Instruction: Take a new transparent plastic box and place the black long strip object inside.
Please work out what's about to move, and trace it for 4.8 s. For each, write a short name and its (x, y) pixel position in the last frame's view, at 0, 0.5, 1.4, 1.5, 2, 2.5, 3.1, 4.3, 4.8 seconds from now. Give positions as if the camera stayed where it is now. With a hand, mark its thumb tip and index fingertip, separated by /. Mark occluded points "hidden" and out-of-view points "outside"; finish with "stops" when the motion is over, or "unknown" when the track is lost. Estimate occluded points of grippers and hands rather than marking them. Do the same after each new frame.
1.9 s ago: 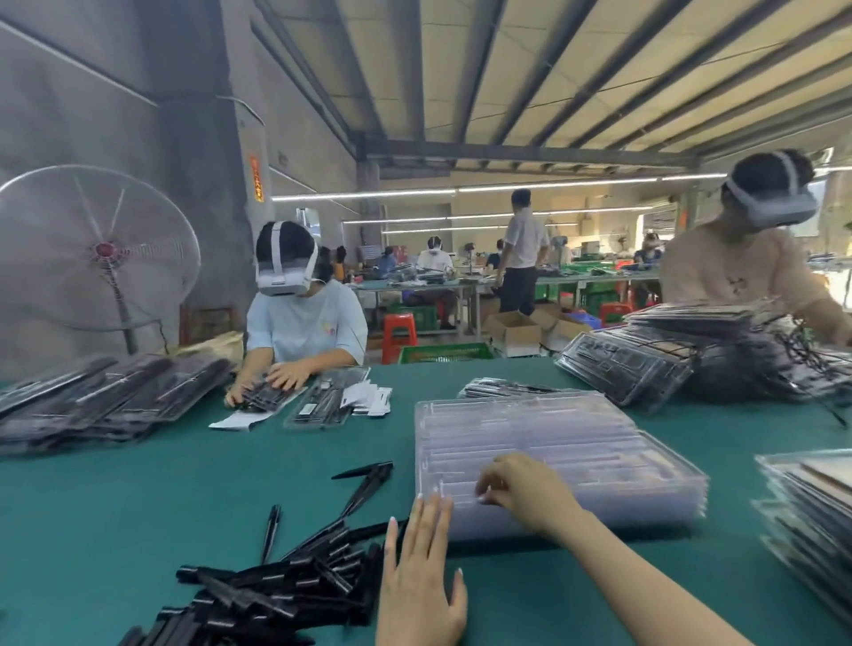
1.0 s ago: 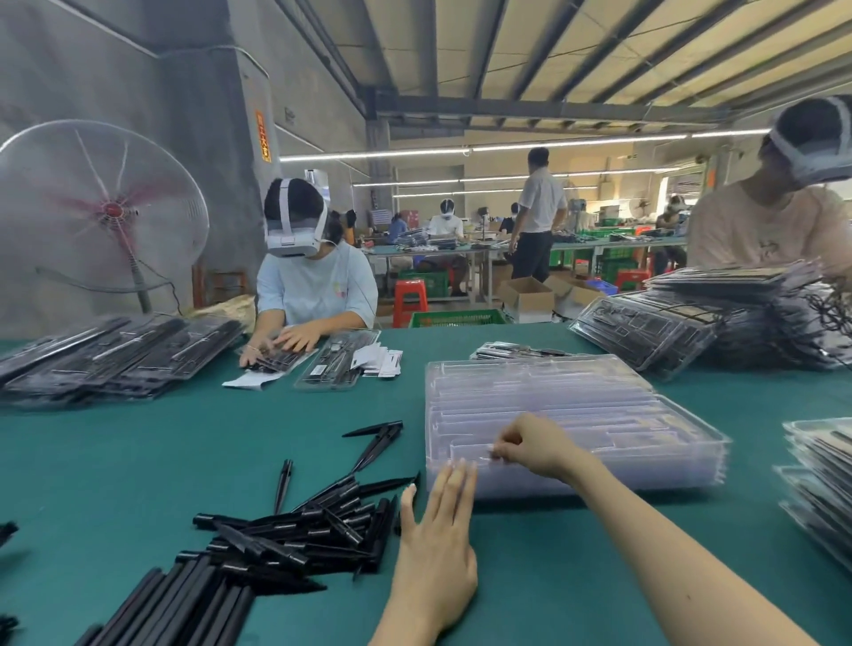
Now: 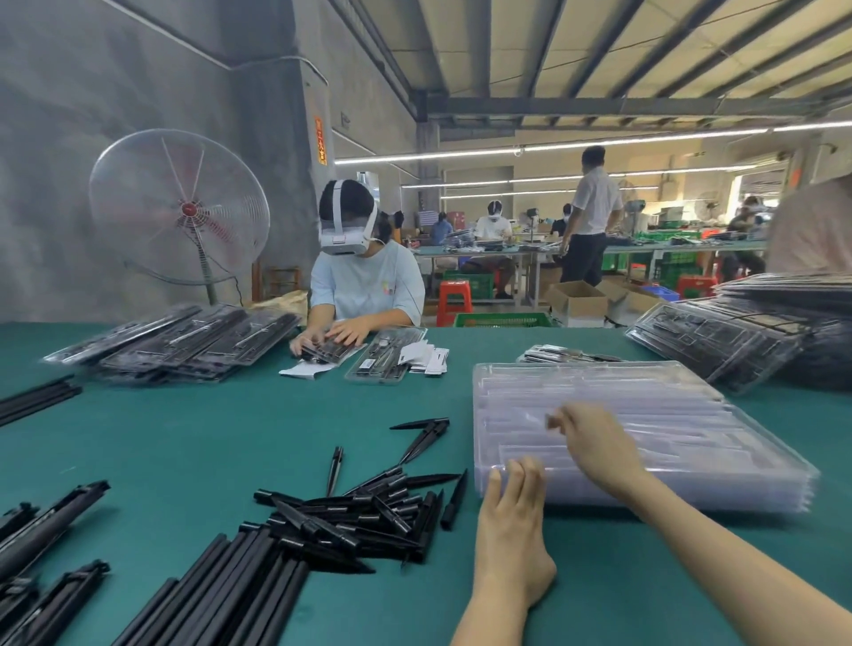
open clear plastic clamshell box: (626, 420) (623, 412) (626, 398) (639, 394) (659, 325) (631, 414) (631, 408) hidden hidden
left hand: (541, 588)/(526, 493) (548, 500)/(530, 452) (531, 483)/(537, 443) (532, 483)/(538, 440) (533, 484)/(538, 439) (540, 484)/(542, 437) (524, 438)/(518, 436) unknown
right hand: (558, 408)/(547, 427) (540, 457)/(542, 434) (630, 391)/(638, 399) (649, 403)/(655, 407) (728, 335)/(708, 336) (601, 457)/(593, 414) (549, 423)/(570, 419) unknown

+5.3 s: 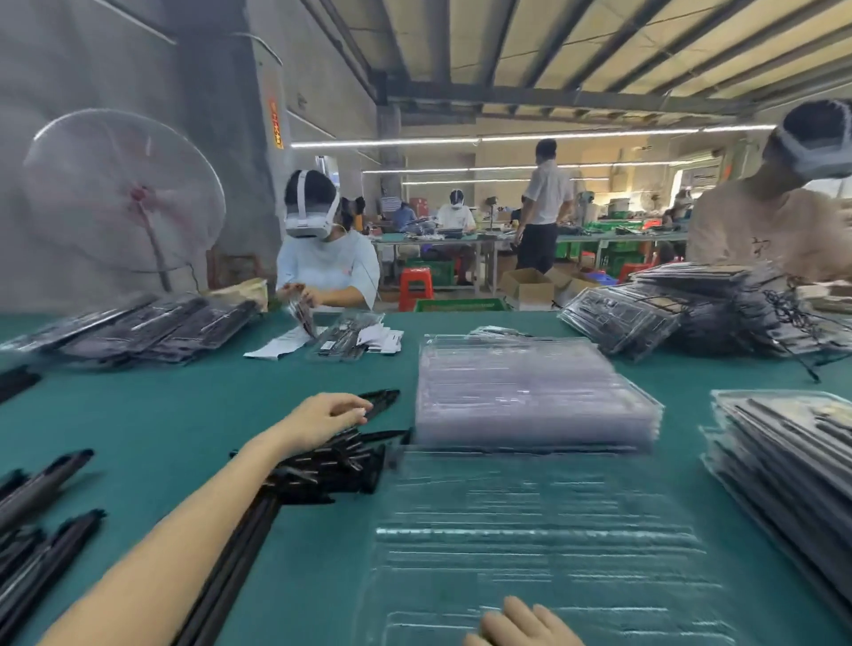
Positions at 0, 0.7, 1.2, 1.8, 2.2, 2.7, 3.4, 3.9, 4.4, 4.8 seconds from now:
open clear plastic clamshell box: (539, 546) (504, 631) (507, 623) (496, 618) stops
long black tube: hidden (188, 599) (182, 587) (400, 531) (499, 568) (502, 604) (489, 603) (509, 603) (488, 602) (487, 604)
short black pointed stake: (353, 416) hidden hidden hidden (391, 532) (392, 533) (392, 533) (433, 536) outside outside
left hand: (363, 414)/(372, 411) (259, 569)/(237, 545) (208, 573)/(218, 577) (383, 501)/(379, 508) (372, 547)/(357, 538) (375, 586)/(386, 583) (360, 569)/(366, 556) (436, 536)/(443, 523) outside outside
right hand: (488, 593)/(501, 645) outside outside (510, 631)/(486, 602) (651, 598)/(614, 569) (635, 634)/(632, 617) (632, 637)/(627, 631) (624, 611)/(643, 635) (624, 606)/(639, 627) (620, 609)/(640, 634)

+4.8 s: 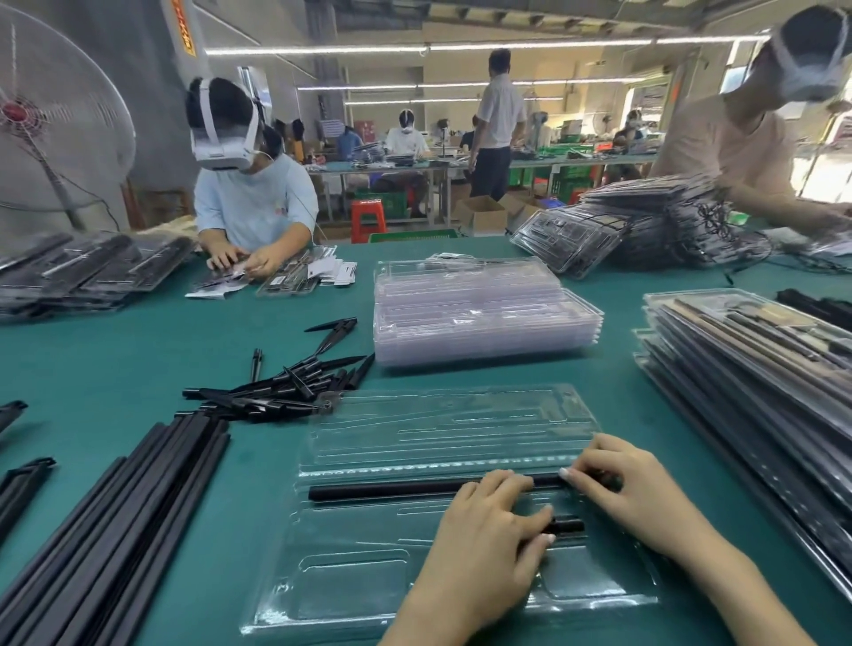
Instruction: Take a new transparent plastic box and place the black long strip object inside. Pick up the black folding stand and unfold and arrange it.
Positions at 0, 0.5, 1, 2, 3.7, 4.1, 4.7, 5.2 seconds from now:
long black tube: (450, 487) (421, 479) stops
left hand: (556, 546)/(559, 539) (541, 533)/(557, 491) (541, 535)/(559, 491) (538, 550)/(557, 545) unknown
right hand: (561, 477)/(577, 492) (548, 489)/(553, 490) (547, 491)/(543, 481) (543, 486)/(536, 478) unknown

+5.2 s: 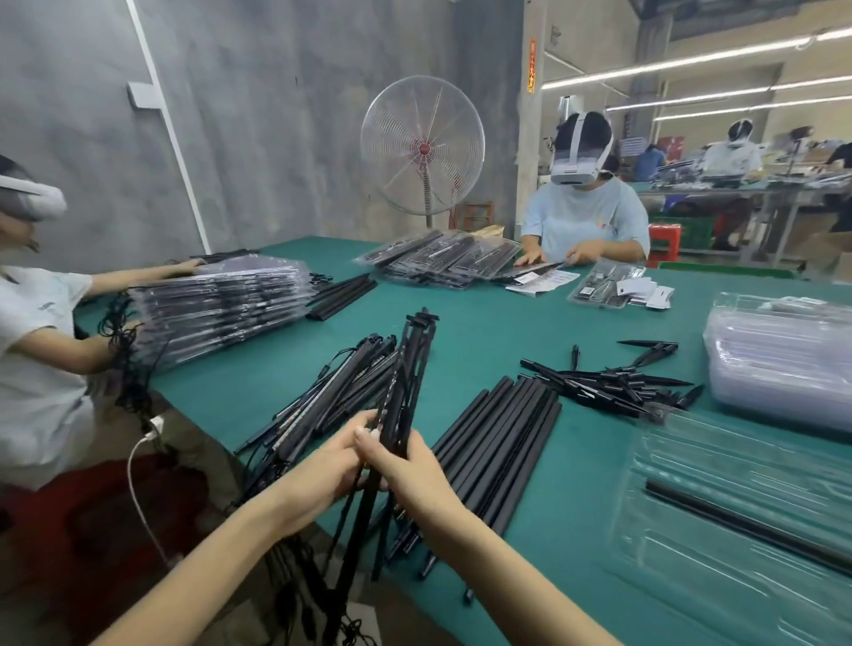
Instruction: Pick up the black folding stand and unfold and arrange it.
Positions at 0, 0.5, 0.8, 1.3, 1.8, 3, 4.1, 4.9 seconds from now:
black folding stand with cable: (383, 446) (365, 455) (375, 440) (319, 499) (348, 475) (543, 441) (400, 516) (364, 567)
left hand: (379, 438)/(400, 417) (296, 508)/(306, 472) (288, 512)/(277, 503) (204, 529)/(205, 524) (257, 554)/(270, 507) (341, 456)/(360, 429) (347, 480)/(323, 426) (315, 436)/(296, 443)
right hand: (356, 424)/(363, 424) (391, 413)/(349, 422) (420, 390)/(376, 397) (309, 455)/(302, 498) (347, 441)/(323, 474) (485, 356)/(525, 378) (346, 504)/(372, 511) (305, 566)/(333, 570)

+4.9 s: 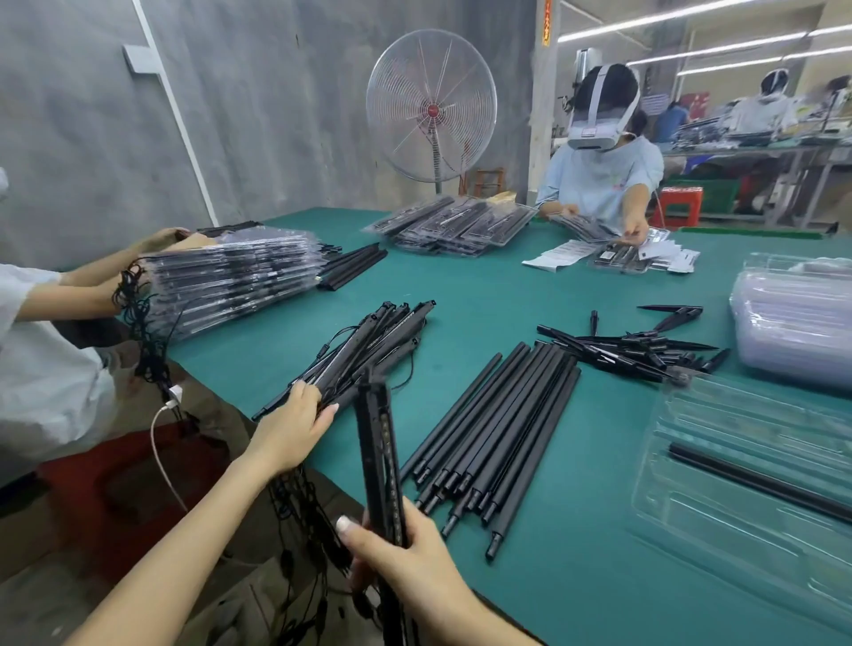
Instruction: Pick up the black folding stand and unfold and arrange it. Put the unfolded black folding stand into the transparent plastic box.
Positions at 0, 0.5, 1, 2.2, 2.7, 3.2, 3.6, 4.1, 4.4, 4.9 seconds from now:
black folding stand with cable: (389, 526) (529, 383) (675, 308) hidden hidden outside outside outside outside outside
left hand: (332, 402)/(314, 409) (362, 436)/(343, 399) (505, 513)/(523, 526) unknown
right hand: (331, 524)/(358, 529) (471, 350)/(489, 367) (644, 218)/(663, 244) unknown

